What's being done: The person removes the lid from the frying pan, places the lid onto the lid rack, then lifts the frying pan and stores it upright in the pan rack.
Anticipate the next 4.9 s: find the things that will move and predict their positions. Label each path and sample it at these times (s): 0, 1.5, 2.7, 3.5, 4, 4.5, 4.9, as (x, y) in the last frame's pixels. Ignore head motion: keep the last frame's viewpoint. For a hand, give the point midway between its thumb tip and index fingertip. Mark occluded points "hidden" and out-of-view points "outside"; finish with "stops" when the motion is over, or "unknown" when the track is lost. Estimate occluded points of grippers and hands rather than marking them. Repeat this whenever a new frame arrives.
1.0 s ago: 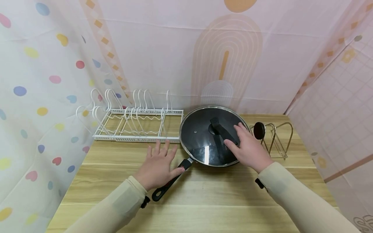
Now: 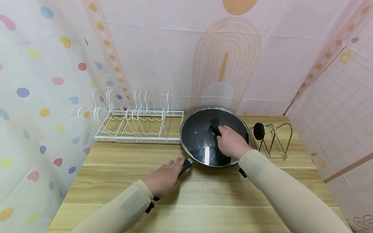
right hand: (210, 131) (209, 130) (211, 129) (211, 128) (211, 127) (214, 126) (215, 126)

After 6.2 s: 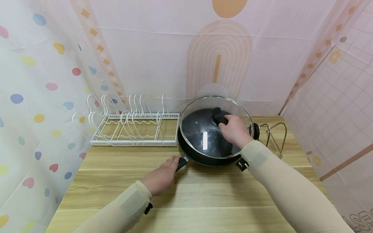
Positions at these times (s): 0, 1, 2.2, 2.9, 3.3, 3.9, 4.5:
glass lid with black handle: (216, 127) (222, 124) (239, 120) (246, 121) (251, 120) (256, 120) (261, 120)
right hand: (214, 119) (219, 116) (234, 113) (241, 113) (245, 114) (251, 113) (255, 113)

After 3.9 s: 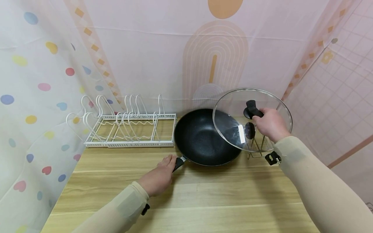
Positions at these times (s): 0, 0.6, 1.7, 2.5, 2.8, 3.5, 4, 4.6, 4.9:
glass lid with black handle: (252, 120) (257, 120) (267, 119) (277, 118) (280, 117) (288, 116) (291, 116) (296, 115) (298, 114)
right hand: (247, 112) (251, 113) (260, 113) (269, 112) (273, 111) (277, 112) (281, 112) (285, 111) (287, 112)

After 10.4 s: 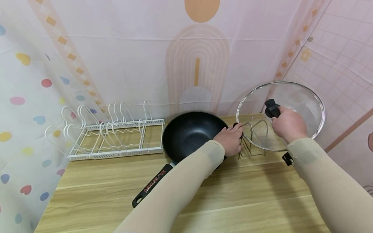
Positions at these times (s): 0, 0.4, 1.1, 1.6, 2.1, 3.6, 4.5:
glass lid with black handle: (280, 116) (280, 115) (280, 116) (280, 116) (279, 115) (278, 117) (274, 121)
right hand: (266, 113) (264, 114) (263, 116) (262, 123) (261, 122) (257, 126) (255, 127)

